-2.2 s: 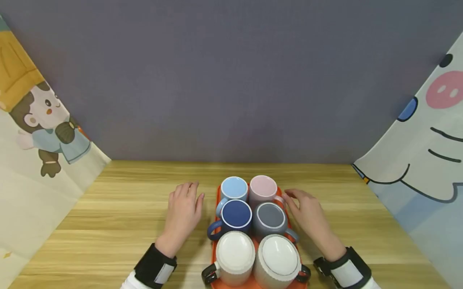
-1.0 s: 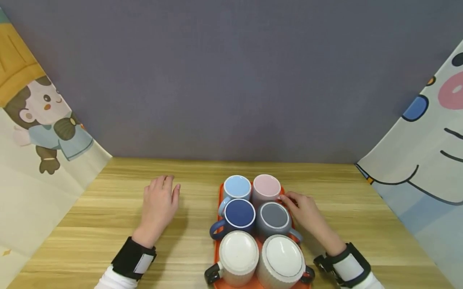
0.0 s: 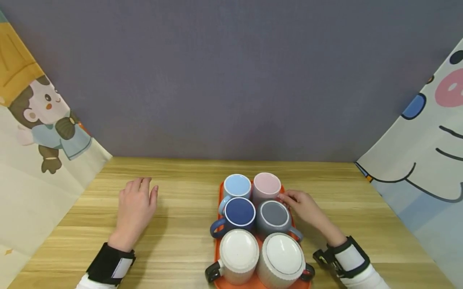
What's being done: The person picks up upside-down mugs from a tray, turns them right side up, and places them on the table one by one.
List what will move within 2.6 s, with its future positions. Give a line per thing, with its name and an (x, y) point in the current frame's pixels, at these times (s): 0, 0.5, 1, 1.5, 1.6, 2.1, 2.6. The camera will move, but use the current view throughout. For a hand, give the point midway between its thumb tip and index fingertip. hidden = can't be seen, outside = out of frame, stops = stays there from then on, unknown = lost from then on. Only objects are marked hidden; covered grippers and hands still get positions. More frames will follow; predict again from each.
pink mug: (266, 187) (268, 186) (273, 179) (276, 165) (277, 164) (275, 156) (271, 148)
left hand: (152, 186) (157, 184) (173, 178) (193, 171) (197, 170) (217, 164) (235, 163)
right hand: (282, 200) (285, 194) (294, 185) (299, 171) (301, 169) (300, 161) (296, 153)

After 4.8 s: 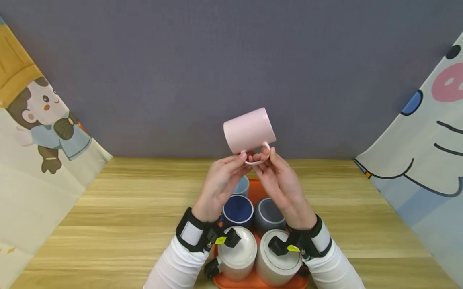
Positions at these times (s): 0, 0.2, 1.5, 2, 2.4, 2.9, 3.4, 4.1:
pink mug: (250, 132) (249, 133) (246, 133) (244, 135) (226, 135) (210, 140) (200, 145) (185, 151)
left hand: (249, 156) (248, 156) (245, 154) (242, 152) (225, 151) (209, 154) (197, 156) (181, 158)
right hand: (271, 151) (270, 152) (254, 159) (254, 163) (268, 160) (281, 160) (291, 165) (297, 177)

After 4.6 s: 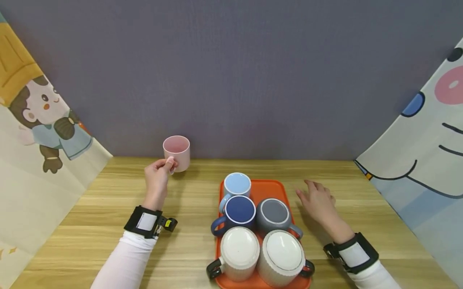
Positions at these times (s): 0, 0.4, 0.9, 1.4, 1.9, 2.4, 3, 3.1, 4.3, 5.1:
pink mug: (177, 153) (170, 157) (165, 161) stops
left hand: (173, 160) (167, 161) (163, 164) (161, 166) (159, 167) (151, 163) (171, 162) (176, 163) (216, 186) (229, 203)
right hand: (305, 186) (309, 189) (314, 191) (317, 193) (318, 193) (318, 192) (308, 188) (306, 188) (289, 185) (284, 182)

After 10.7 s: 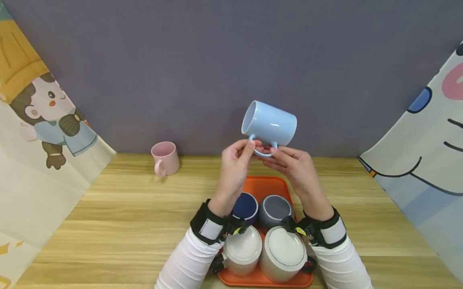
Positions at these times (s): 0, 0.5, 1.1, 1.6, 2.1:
light blue mug: (269, 124) (268, 122) (265, 125) (252, 126) (236, 125)
left hand: (260, 143) (261, 147) (261, 149) (243, 148) (209, 156)
right hand: (272, 149) (277, 145) (278, 145) (262, 137) (239, 131)

